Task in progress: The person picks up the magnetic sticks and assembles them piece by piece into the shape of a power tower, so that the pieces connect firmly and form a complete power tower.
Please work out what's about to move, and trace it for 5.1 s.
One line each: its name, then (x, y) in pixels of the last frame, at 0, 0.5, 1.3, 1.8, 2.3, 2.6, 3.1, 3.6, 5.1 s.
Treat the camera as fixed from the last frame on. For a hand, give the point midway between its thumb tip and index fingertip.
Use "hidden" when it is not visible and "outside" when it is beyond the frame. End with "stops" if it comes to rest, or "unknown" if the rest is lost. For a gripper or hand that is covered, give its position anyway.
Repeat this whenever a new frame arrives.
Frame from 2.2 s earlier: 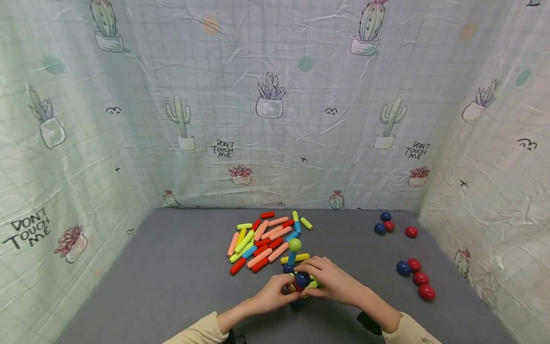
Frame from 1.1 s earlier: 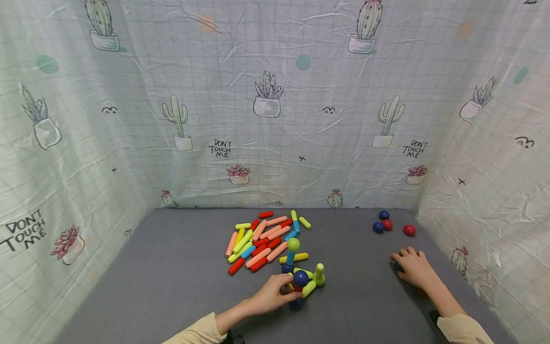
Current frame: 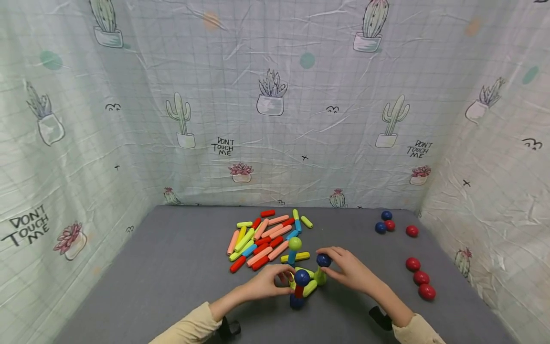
long salmon pink stick: (260, 255) (260, 255) (260, 255) (260, 255) (264, 253) (269, 247) (287, 276) (292, 281) (295, 272)
left hand: (294, 284) (255, 258) (239, 265) (248, 262) (263, 253) (259, 245) (279, 270) (292, 272) (294, 255)

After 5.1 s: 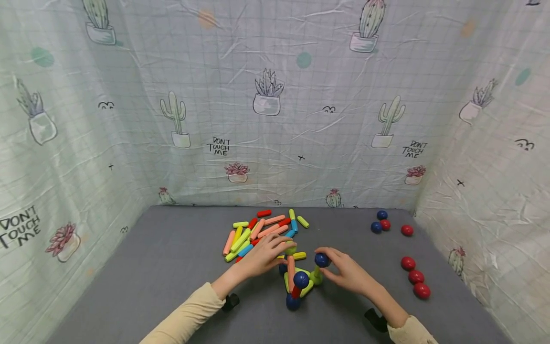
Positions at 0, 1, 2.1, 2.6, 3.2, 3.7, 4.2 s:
magnetic stick and ball tower: (300, 281) (300, 280) (284, 279) stops
dark blue magnetic ball: (322, 260) (322, 259) (303, 270) stops
long salmon pink stick: (291, 272) (292, 272) (275, 264) stops
left hand: (290, 256) (290, 298) (263, 295) (272, 278) (275, 283) (272, 282) (271, 271)
right hand: (315, 263) (320, 277) (304, 275) (297, 257) (290, 259) (293, 255) (288, 251)

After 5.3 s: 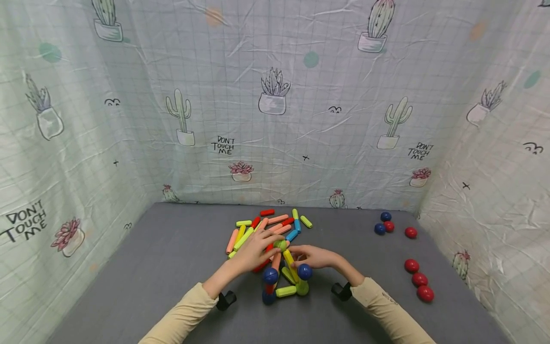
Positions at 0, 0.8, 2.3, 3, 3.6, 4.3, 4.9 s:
long lime green stick: (244, 238) (244, 238) (250, 233) (292, 274) (292, 283) stops
left hand: (282, 247) (275, 271) (245, 236) (288, 275) (287, 284) (269, 283) (262, 299)
right hand: (285, 263) (303, 270) (302, 272) (305, 269) (305, 270) (302, 274) (304, 288)

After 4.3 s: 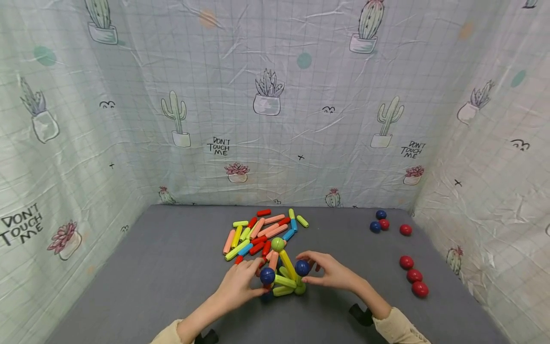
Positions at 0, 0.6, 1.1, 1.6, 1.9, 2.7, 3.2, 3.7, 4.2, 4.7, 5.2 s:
short lime green stick: (302, 221) (302, 221) (302, 221) (302, 220) (301, 225) (296, 245) (285, 266) stops
left hand: (266, 282) (259, 298) (259, 296) (259, 296) (259, 294) (267, 273) (276, 272) (279, 273) (274, 271) stops
right hand: (297, 272) (300, 286) (309, 242) (300, 222) (300, 230) (291, 249) (281, 270) (300, 270) (300, 239) (291, 225) (304, 230)

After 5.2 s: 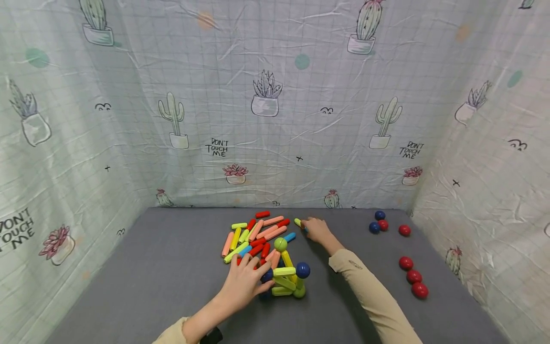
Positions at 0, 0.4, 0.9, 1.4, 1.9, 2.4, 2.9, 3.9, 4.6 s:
short blue stick: (299, 227) (305, 227) (302, 235) (275, 250) (272, 251) stops
short lime green stick: (298, 222) (313, 215) (312, 217) (312, 217) (312, 217) (312, 217) (312, 217) hidden (292, 249)
right hand: (303, 232) (303, 229) (295, 239) (271, 254) (270, 253) (275, 245) (275, 246) (310, 223) (286, 245)

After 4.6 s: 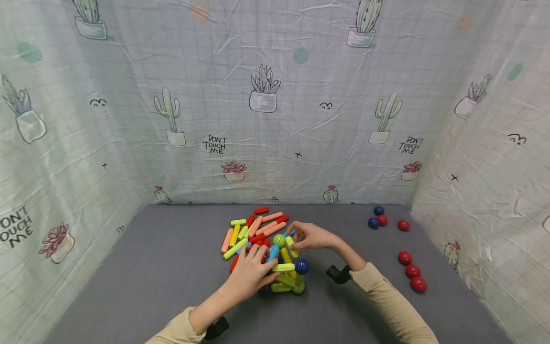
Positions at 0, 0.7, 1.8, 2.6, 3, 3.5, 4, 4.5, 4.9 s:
magnetic stick and ball tower: (283, 273) (282, 273) (282, 274) (282, 274) (287, 274) (297, 273) (313, 257) stops
dark blue magnetic ball: (302, 267) (302, 267) (302, 268) (302, 267) (307, 270) (317, 268) (332, 254) stops
long lime green stick: (284, 279) (284, 279) (284, 279) (284, 280) (289, 281) (299, 280) (314, 264) stops
short lime green stick: (284, 268) (284, 268) (284, 268) (284, 269) (289, 269) (300, 269) (315, 252) stops
short blue stick: (273, 253) (273, 253) (273, 253) (273, 255) (279, 255) (290, 255) (306, 241) stops
short lime green stick: (292, 247) (290, 251) (290, 255) (289, 254) (295, 255) (305, 255) (321, 241) stops
short red stick: (234, 264) (234, 264) (234, 264) (239, 249) (267, 250) (281, 255) (298, 239) stops
left hand: (275, 272) (277, 269) (232, 250) (245, 249) (267, 243) (283, 262) (294, 246) (260, 265) (262, 260)
right hand: (286, 242) (281, 244) (290, 258) (294, 262) (299, 263) (312, 260) (328, 248) stops

